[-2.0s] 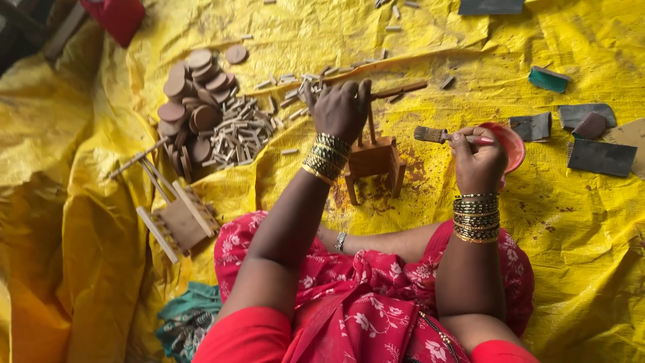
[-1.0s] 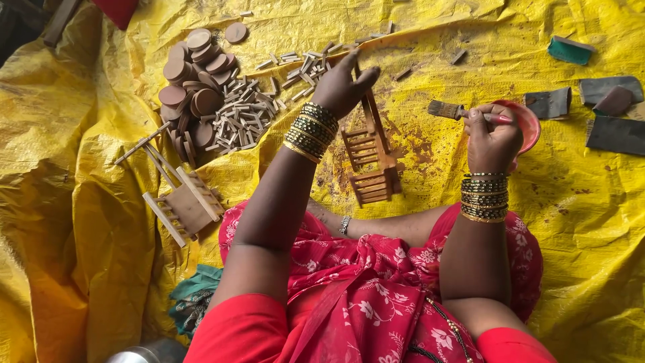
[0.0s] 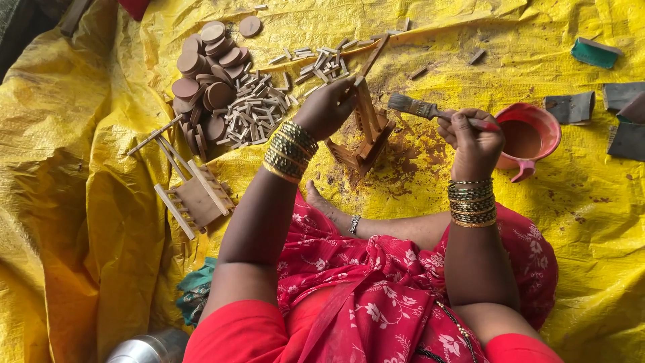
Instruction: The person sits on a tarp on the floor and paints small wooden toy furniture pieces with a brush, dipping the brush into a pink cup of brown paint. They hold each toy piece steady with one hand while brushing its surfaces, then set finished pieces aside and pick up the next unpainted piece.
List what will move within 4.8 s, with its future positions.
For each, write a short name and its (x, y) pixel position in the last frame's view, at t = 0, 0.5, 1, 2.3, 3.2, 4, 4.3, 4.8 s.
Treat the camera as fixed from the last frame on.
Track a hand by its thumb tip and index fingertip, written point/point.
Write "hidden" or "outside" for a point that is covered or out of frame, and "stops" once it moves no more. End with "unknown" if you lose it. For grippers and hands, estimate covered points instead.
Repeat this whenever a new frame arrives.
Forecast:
brown painted wooden toy cart: (367, 121) (369, 135) (359, 135) (364, 146) (364, 159) (356, 152) (353, 152) (351, 157)
red-handled paintbrush: (443, 115) (473, 108) (417, 114) (484, 99) (475, 122) (383, 151) (326, 161) (341, 160)
left hand: (362, 102)/(358, 82) (352, 102)/(360, 98) (338, 84)/(343, 85) (351, 109)/(360, 102) (366, 126)/(374, 118) (314, 82)/(345, 86) (313, 79)/(348, 81) (306, 84)/(350, 85)
right hand: (460, 113)/(461, 112) (499, 114)/(501, 108) (440, 122)/(446, 113) (505, 116)/(514, 114) (499, 139)/(512, 137) (394, 162)/(404, 160) (336, 179)/(340, 178) (350, 176)/(356, 174)

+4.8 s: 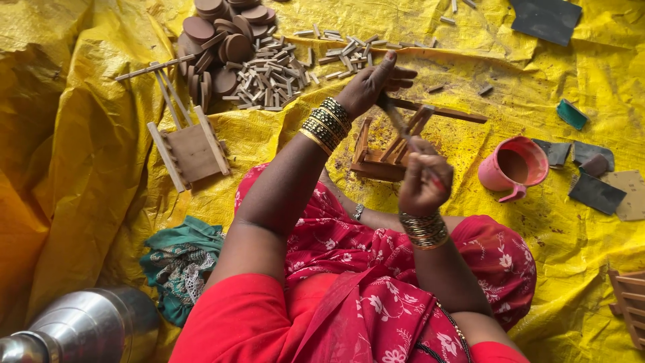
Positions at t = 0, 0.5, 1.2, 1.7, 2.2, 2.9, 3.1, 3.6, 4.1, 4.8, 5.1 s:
brown painted wooden toy cart: (399, 143) (400, 143) (415, 138) (419, 142) (417, 144) (417, 152) (416, 152) (405, 153) stops
red-handled paintbrush: (409, 140) (417, 136) (443, 141) (470, 139) (448, 148) (447, 152) (451, 152) (435, 145) (405, 163) (408, 170) (366, 164)
left hand: (387, 60)/(412, 75) (379, 72)/(396, 67) (395, 89)/(409, 85) (395, 92)/(408, 83) (387, 92)/(401, 86) (391, 96)/(408, 88) (392, 103)/(407, 96) (425, 137)/(431, 125) (426, 140)/(432, 129) (427, 141)/(428, 130) (430, 140)/(438, 128)
right hand: (413, 158)/(421, 156) (425, 153)/(434, 151) (452, 158)/(463, 159) (476, 150)/(485, 151) (450, 162)/(454, 167) (458, 171)/(469, 174) (457, 170)/(470, 171) (445, 160)/(458, 161) (408, 181)/(418, 184) (411, 189)/(421, 192) (368, 186)/(379, 187)

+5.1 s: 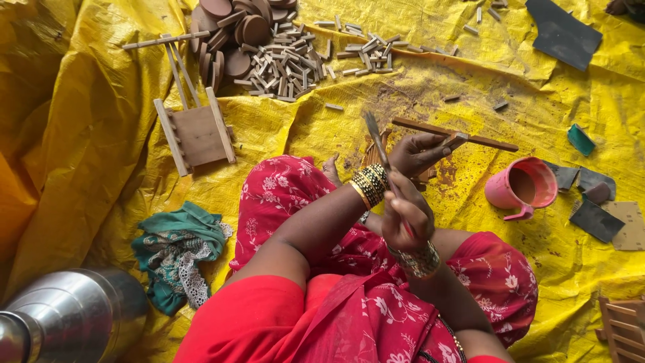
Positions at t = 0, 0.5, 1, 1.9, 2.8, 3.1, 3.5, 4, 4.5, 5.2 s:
brown painted wooden toy cart: (419, 159) (420, 161) (420, 155) (423, 154) (417, 159) (417, 160) (419, 161) (417, 160) (426, 161) (439, 153)
red-handled paintbrush: (389, 172) (393, 172) (415, 167) (414, 162) (570, 159) (543, 147) (602, 180) (592, 192) (570, 188) (566, 189)
left hand: (448, 152)/(456, 140) (446, 153)/(454, 142) (435, 143)/(443, 143) (445, 155)/(451, 146) (441, 159)/(447, 153) (439, 158)/(445, 151) (436, 158)/(441, 152) (429, 156)/(435, 147) (421, 157)/(416, 147) (462, 129)/(457, 116)
right hand: (388, 196)/(401, 199) (392, 197)/(404, 199) (408, 194)/(416, 195) (410, 188)/(415, 189) (598, 154)/(622, 148) (577, 147)/(595, 146) (623, 182)/(644, 186) (612, 196)/(634, 201) (591, 198)/(613, 197) (587, 185)/(599, 186)

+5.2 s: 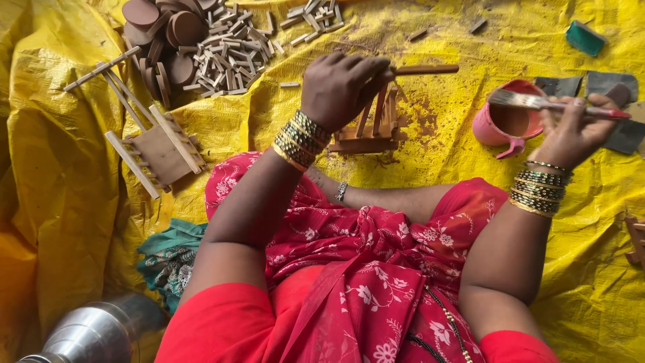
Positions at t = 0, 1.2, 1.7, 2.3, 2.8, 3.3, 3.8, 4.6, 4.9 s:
brown painted wooden toy cart: (375, 111) (368, 109) (369, 109) (370, 109) (374, 109) (369, 108) (367, 107) (379, 84) (381, 83)
red-handled paintbrush: (556, 106) (442, 89) (445, 87) (456, 90) (438, 78) (416, 55) (419, 58) hidden hidden
left hand: (392, 77)/(384, 62) (393, 67)/(385, 58) (396, 71)/(387, 61) (396, 71)/(388, 60) (396, 70)/(389, 62) (392, 73)/(386, 65) (394, 67)/(388, 61) (417, 15)/(405, 14) (419, 13)/(406, 18)
right hand: (581, 95)/(597, 92) (457, 80)/(465, 80) (461, 80)/(469, 81) (472, 79)/(479, 80) (443, 65)/(453, 70) (402, 44)/(406, 43) (400, 66)/(405, 60) (394, 59)/(396, 29) (414, 56)/(425, 54)

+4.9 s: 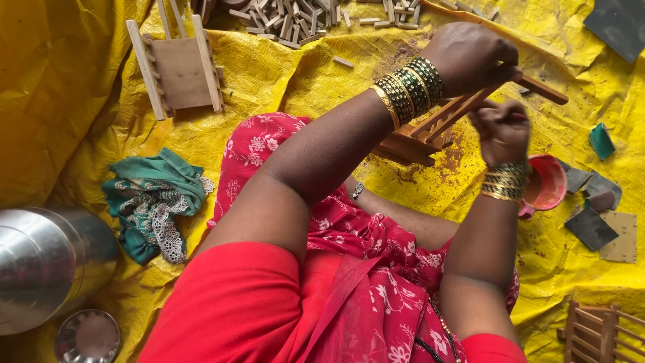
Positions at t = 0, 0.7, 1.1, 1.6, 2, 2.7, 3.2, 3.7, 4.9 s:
brown painted wooden toy cart: (445, 116) (444, 117) (442, 117) (442, 119) (440, 119) (434, 122) (427, 122) hidden (440, 113)
red-handled paintbrush: hidden hidden hidden hidden hidden (483, 142) (500, 159) (452, 161) (403, 135)
left hand: (517, 73)/(500, 71) (515, 75)/(501, 69) (519, 75)/(500, 72) (528, 74)/(507, 69) (522, 74)/(504, 71) (498, 79)/(488, 67) (472, 75)/(462, 67) unknown
right hand: (486, 106)/(497, 110) (458, 104)/(465, 92) (462, 103)/(469, 93) (468, 100)/(477, 90) (463, 107)/(474, 111) (489, 153)/(498, 160) (503, 161)/(514, 164) (460, 173)/(467, 175) (394, 162)/(392, 167)

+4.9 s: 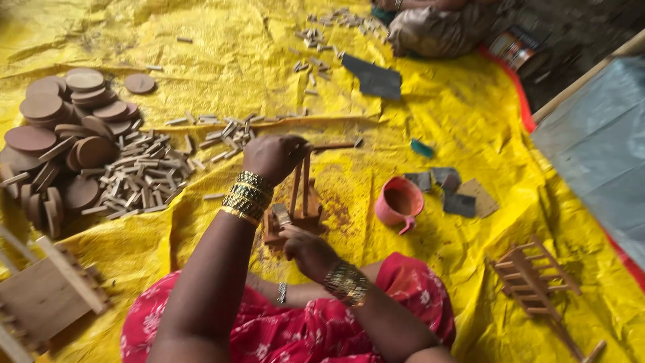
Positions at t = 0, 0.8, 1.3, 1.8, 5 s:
red-handled paintbrush: (287, 226) (356, 220) (323, 229) (316, 241) (437, 193)
right hand: (294, 251)/(295, 256) (363, 238)/(365, 246) (335, 257)/(333, 264) (333, 271)/(333, 281) (430, 188)/(435, 190)

